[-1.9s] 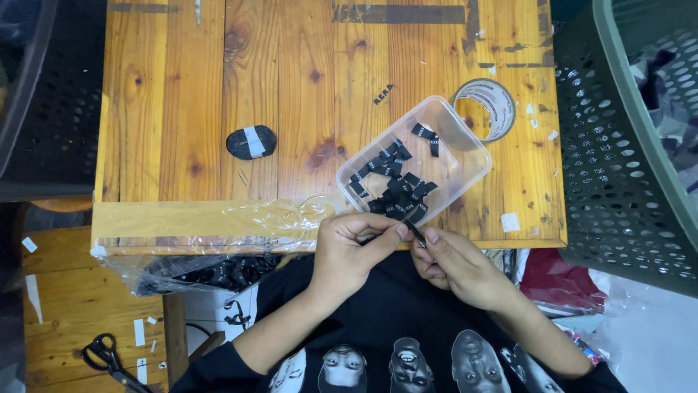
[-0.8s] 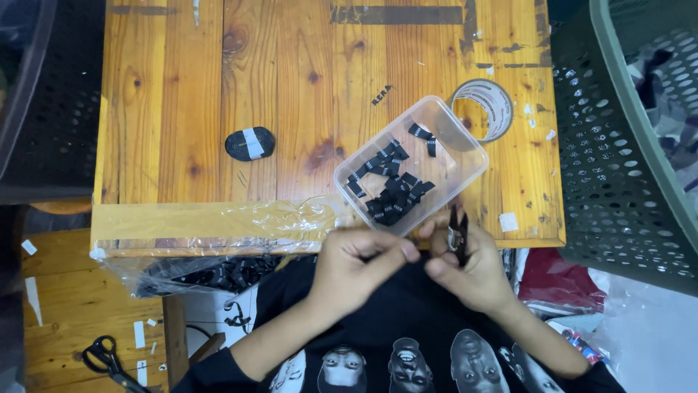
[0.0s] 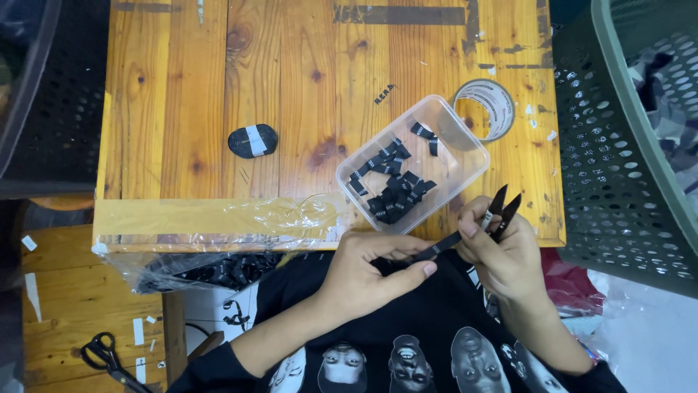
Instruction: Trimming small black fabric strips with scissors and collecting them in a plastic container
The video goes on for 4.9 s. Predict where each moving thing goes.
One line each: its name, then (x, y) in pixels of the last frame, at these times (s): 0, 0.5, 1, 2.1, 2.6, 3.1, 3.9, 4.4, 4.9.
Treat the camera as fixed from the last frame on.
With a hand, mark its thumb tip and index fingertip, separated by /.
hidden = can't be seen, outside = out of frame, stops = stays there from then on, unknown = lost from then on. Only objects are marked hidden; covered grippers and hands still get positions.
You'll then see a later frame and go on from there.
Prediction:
small black thread snips: (498, 216) (455, 244) (426, 245) (419, 238) (418, 236) (418, 236) (499, 225) (485, 223) (428, 244)
black fabric label strip: (430, 252) (406, 221) (408, 223) (408, 223) (395, 230) (387, 235) (425, 245) (419, 240) (399, 225)
left hand: (437, 267)/(435, 247) (406, 232)/(406, 224) (411, 231)/(411, 222) (407, 232)/(408, 224) (407, 232)/(409, 226) (408, 235)/(410, 228) (419, 253)/(426, 252) (414, 247)/(418, 240) (404, 231)/(409, 223)
right hand: (461, 221)/(457, 228) (469, 227)/(434, 246) (436, 228)/(421, 267) (431, 229)/(429, 268) (431, 228)/(429, 268) (429, 228)/(429, 270) (448, 227)/(450, 225) (448, 228)/(443, 222) (441, 237)/(412, 262)

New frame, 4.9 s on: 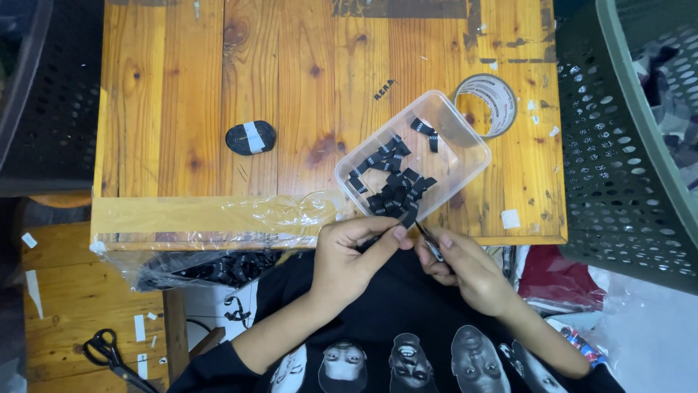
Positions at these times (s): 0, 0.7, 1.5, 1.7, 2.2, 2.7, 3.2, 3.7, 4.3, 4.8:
small black thread snips: (430, 242) (422, 242) (418, 237) (417, 236) (417, 236) (416, 235) (416, 235) (465, 255) (499, 225) (456, 242)
black fabric label strip: (400, 224) (398, 218) (404, 224) (404, 224) (401, 224) (390, 232) (381, 236) (401, 259) (429, 251) (398, 224)
left hand: (405, 230)/(410, 222) (398, 223)/(402, 215) (406, 228)/(410, 224) (406, 228)/(410, 224) (405, 228)/(411, 224) (405, 230)/(411, 230) (405, 232)/(411, 231) (417, 250)/(425, 261) (426, 269)/(428, 248) (401, 233)/(405, 224)
right hand: (442, 236)/(413, 261) (434, 233)/(415, 265) (430, 229)/(422, 267) (429, 230)/(425, 269) (427, 229)/(427, 269) (428, 228)/(427, 268) (428, 226)/(424, 271) (419, 256)/(423, 243) (462, 222)/(457, 225) (472, 240)/(428, 244)

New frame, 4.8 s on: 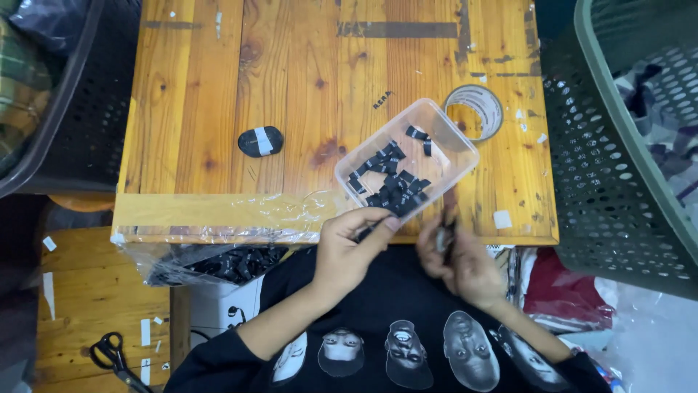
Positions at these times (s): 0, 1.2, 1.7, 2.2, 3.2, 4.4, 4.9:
small black thread snips: (446, 237) (411, 241) (409, 241) (410, 240) (411, 241) (421, 240) (461, 235)
black fabric label strip: (390, 218) (389, 220) (389, 224) (390, 223) (391, 224) (373, 232) (402, 246)
left hand: (394, 227)/(397, 219) (387, 225)/(393, 224) (395, 227)/(398, 224) (397, 228)/(401, 223) (397, 228)/(399, 223) (393, 227)/(399, 223) (406, 242)/(414, 245)
right hand: (461, 234)/(421, 240) (424, 231)/(398, 259) (422, 230)/(401, 262) (420, 226)/(405, 261) (422, 227)/(410, 262) (435, 226)/(413, 255) (422, 235)/(419, 229)

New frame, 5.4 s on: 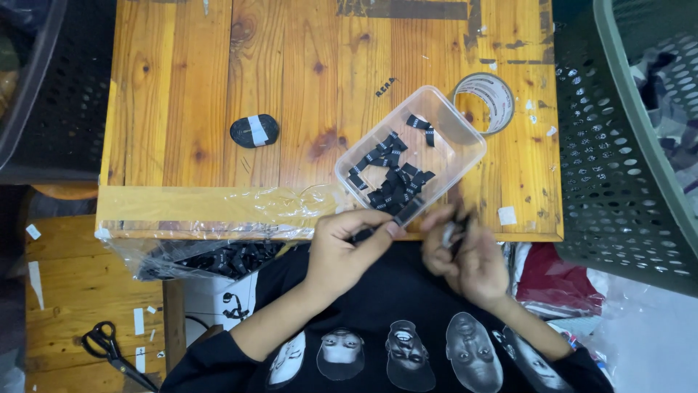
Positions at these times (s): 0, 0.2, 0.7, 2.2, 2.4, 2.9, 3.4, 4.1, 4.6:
small black thread snips: (455, 233) (416, 244) (413, 240) (413, 230) (412, 228) (411, 227) (411, 228) (451, 236) (493, 211)
black fabric label strip: (397, 219) (386, 212) (392, 215) (397, 217) (397, 217) (396, 216) (386, 224) (388, 248) (422, 231)
left hand: (396, 225)/(400, 218) (388, 217)/(392, 210) (391, 222)/(392, 213) (399, 224)/(401, 214) (398, 224)/(400, 214) (399, 223)/(401, 214) (399, 226)/(401, 217) (409, 243)/(415, 243) (414, 245)/(417, 239)
right hand: (461, 228)/(423, 221) (429, 235)/(397, 254) (423, 229)/(402, 259) (424, 224)/(413, 256) (424, 224)/(413, 256) (425, 223)/(416, 256) (423, 224)/(415, 257) (416, 239)/(417, 227) (457, 213)/(451, 212)

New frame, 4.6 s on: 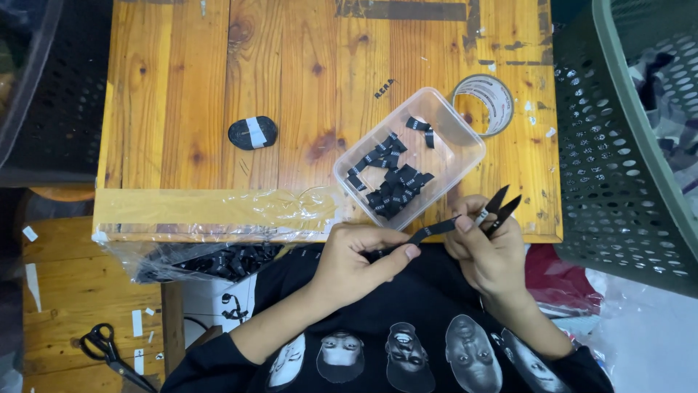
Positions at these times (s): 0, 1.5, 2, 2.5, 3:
small black thread snips: (494, 213) (420, 239) (416, 233) (414, 229) (467, 239)
black fabric label strip: (423, 234) (404, 218) (405, 219) (405, 219) (370, 228)
left hand: (414, 248)/(418, 242) (405, 225)/(408, 215) (406, 226)/(408, 218) (402, 226)/(405, 219) (389, 222)/(395, 216)
right hand: (458, 216)/(452, 214) (428, 226)/(409, 256) (426, 223)/(412, 255) (426, 223)/(415, 255) (486, 228)/(458, 240)

